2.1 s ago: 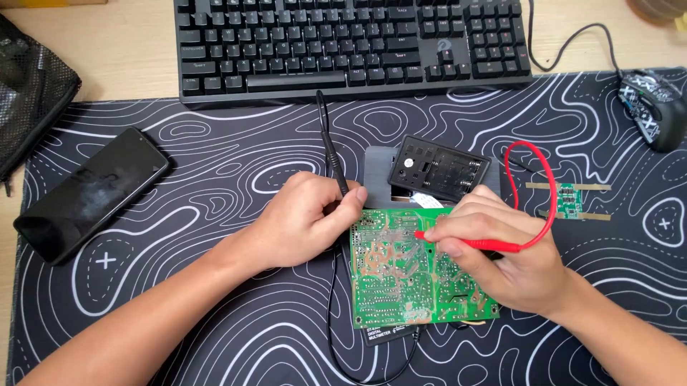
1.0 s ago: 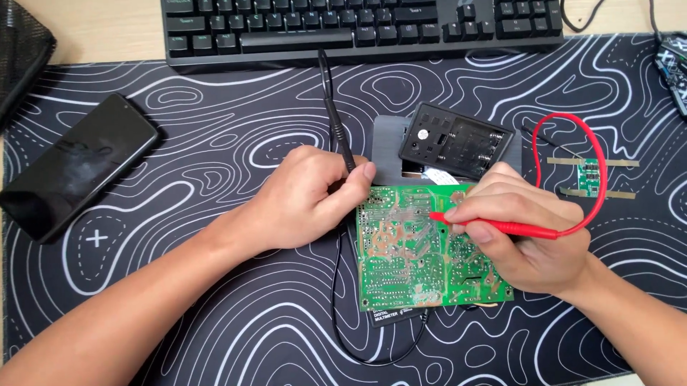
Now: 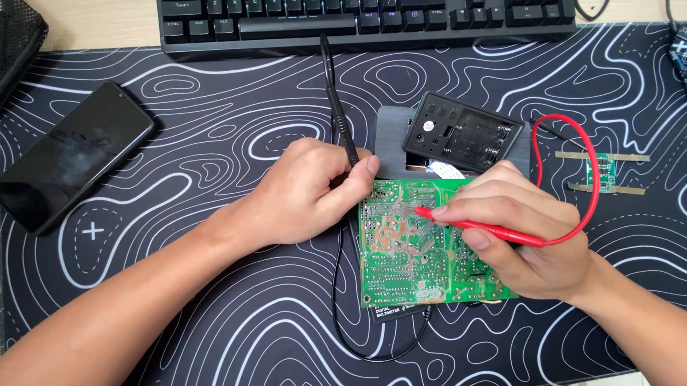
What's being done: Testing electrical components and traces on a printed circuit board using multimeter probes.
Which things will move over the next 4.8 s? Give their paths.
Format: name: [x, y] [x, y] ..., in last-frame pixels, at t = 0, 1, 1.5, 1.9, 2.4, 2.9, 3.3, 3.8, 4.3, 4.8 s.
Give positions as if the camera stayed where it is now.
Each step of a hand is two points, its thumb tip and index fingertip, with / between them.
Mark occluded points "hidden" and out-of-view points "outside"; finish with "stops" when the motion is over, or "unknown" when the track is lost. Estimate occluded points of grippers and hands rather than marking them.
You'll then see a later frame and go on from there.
red multimeter probe: [483, 227] [490, 233] [487, 230] [492, 235] [504, 228] [516, 215] [515, 212] [516, 221] [514, 231] [544, 206]
black multimeter probe: [347, 136] [348, 139] [348, 140] [347, 139] [346, 140] [346, 140] [342, 140] [313, 166] [323, 146] [338, 143]
left hand: [375, 165]/[318, 193] [374, 166]/[319, 194] [375, 167]/[320, 194] [375, 166]/[322, 194] [374, 166]/[321, 194] [373, 167]/[320, 194] [372, 162]/[323, 194] [357, 180]/[312, 202] [348, 161]/[315, 204] [359, 162]/[320, 195]
right hand: [469, 232]/[442, 217] [474, 234]/[446, 224] [470, 233]/[444, 223] [475, 235]/[448, 227] [484, 228]/[459, 222] [498, 210]/[467, 211] [498, 207]/[466, 207] [495, 217]/[468, 215] [491, 225]/[470, 217] [521, 195]/[495, 193]

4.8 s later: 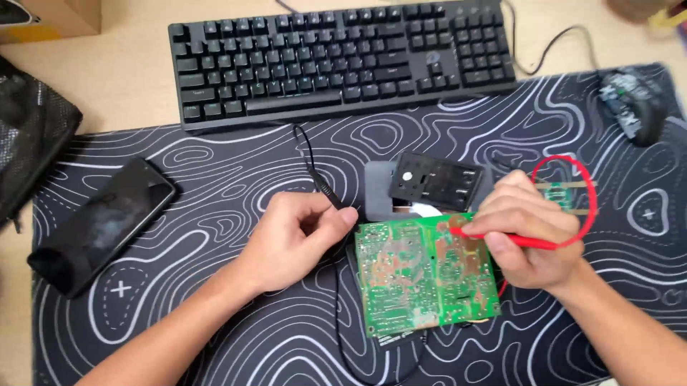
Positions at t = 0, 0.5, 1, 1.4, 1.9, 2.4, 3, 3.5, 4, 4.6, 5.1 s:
red multimeter probe: [506, 239] [502, 230] [522, 238] [532, 241] [524, 268] [524, 302] [528, 274] [517, 280] [464, 262] stops
black multimeter probe: [332, 197] [344, 190] [333, 189] [329, 187] [332, 187] [333, 189] [333, 210] [323, 205] [329, 209] [326, 210] [323, 209]
left hand: [351, 212]/[319, 242] [387, 204]/[337, 234] [365, 207]/[328, 253] [365, 206]/[325, 247] [366, 207]/[322, 240] [363, 207]/[324, 238] [367, 213]/[350, 278] [364, 209]/[351, 270] [364, 213]/[352, 258] [363, 214]/[347, 272] [363, 213]/[347, 268]
right hand: [486, 232]/[466, 230] [481, 225]/[465, 225] [500, 229]/[484, 227] [516, 229]/[492, 232] [510, 260]/[483, 260] [508, 298]/[486, 303] [512, 262]/[490, 267] [499, 281]/[478, 275] [441, 266]/[431, 254] [443, 268]/[433, 255] [443, 265]/[428, 250]

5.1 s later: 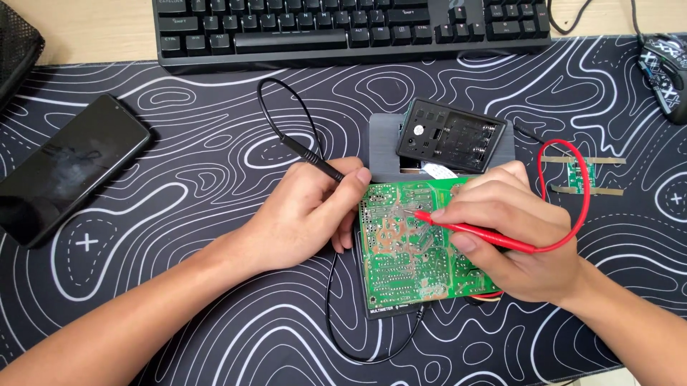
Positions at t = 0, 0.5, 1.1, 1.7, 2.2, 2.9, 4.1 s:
red multimeter probe: [477, 233] [482, 237] [460, 242] [464, 235] [478, 245] [497, 262] [491, 261]
left hand: [366, 173]/[344, 234] [366, 171]/[345, 231] [367, 172]/[350, 220] [367, 173]/[350, 221] [367, 173]/[348, 221] [365, 172]/[342, 236] [366, 172]/[346, 234]
right hand: [454, 236]/[438, 220] [457, 238]/[442, 227] [446, 248]/[421, 230] [451, 240]/[426, 223] [465, 248]/[437, 236] [482, 261]/[454, 262] [472, 263]/[445, 256]

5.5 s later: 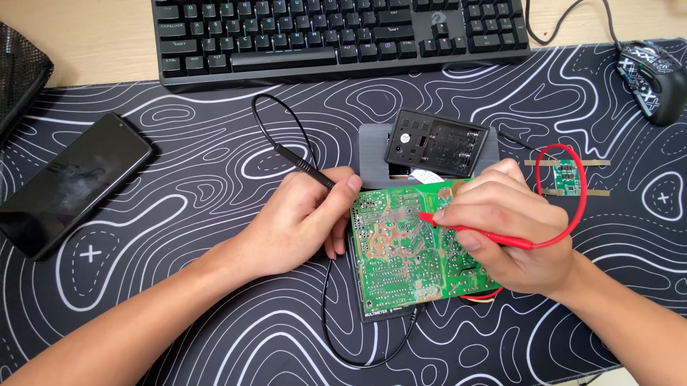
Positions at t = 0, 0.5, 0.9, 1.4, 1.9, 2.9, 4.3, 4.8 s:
red multimeter probe: [477, 231] [477, 231] [476, 231] [479, 232] [494, 238] [517, 242] [518, 251] [510, 235]
right hand: [462, 234]/[441, 224] [460, 232]/[440, 224] [458, 231]/[439, 223] [462, 229]/[444, 224] [474, 232]/[455, 230] [492, 231]/[480, 247] [497, 247]/[480, 255] [489, 232]/[471, 234]

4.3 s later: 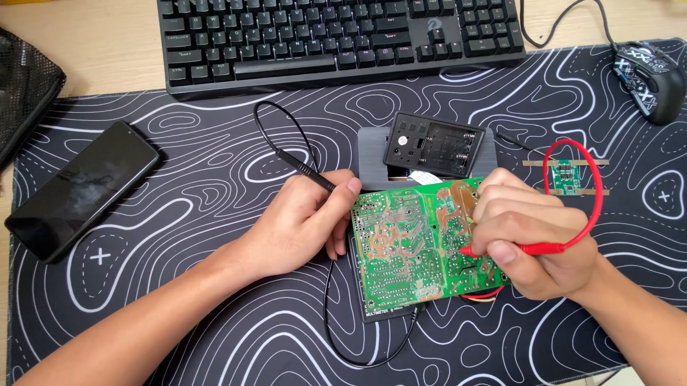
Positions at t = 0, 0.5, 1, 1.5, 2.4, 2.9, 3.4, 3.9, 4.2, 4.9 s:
red multimeter probe: [514, 250] [506, 234] [499, 235] [500, 244] [500, 220] [499, 214] [484, 249] [483, 237] [474, 262] [457, 236]
left hand: [358, 183]/[340, 238] [356, 183]/[341, 236] [357, 183]/[338, 244] [356, 183]/[340, 238] [357, 183]/[342, 234] [357, 183]/[339, 239] [357, 183]/[338, 243] [356, 182]/[340, 236] [356, 184]/[338, 234] [357, 184]/[332, 225]
right hand: [493, 246]/[478, 254] [485, 231]/[469, 234] [478, 233]/[463, 233] [480, 243]/[464, 245] [483, 213]/[466, 222] [484, 207]/[468, 214] [466, 251]/[448, 250] [463, 238]/[448, 236] [452, 262]/[438, 259] [443, 238]/[420, 222]

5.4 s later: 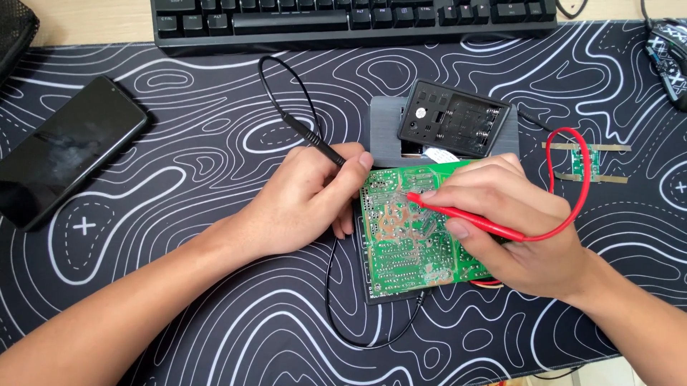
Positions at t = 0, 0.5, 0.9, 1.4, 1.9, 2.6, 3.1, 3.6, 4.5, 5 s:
red multimeter probe: [467, 217] [459, 233] [453, 242] [458, 234] [455, 244] [457, 239] [457, 241] [460, 231] [458, 246] [459, 237]
right hand: [451, 223]/[427, 202] [440, 231]/[418, 218] [439, 242]/[416, 224] [443, 234]/[420, 215] [441, 244]/[415, 226] [442, 240]/[419, 223] [442, 240]/[418, 223] [446, 230]/[423, 211] [444, 247]/[416, 233] [445, 235]/[426, 222]

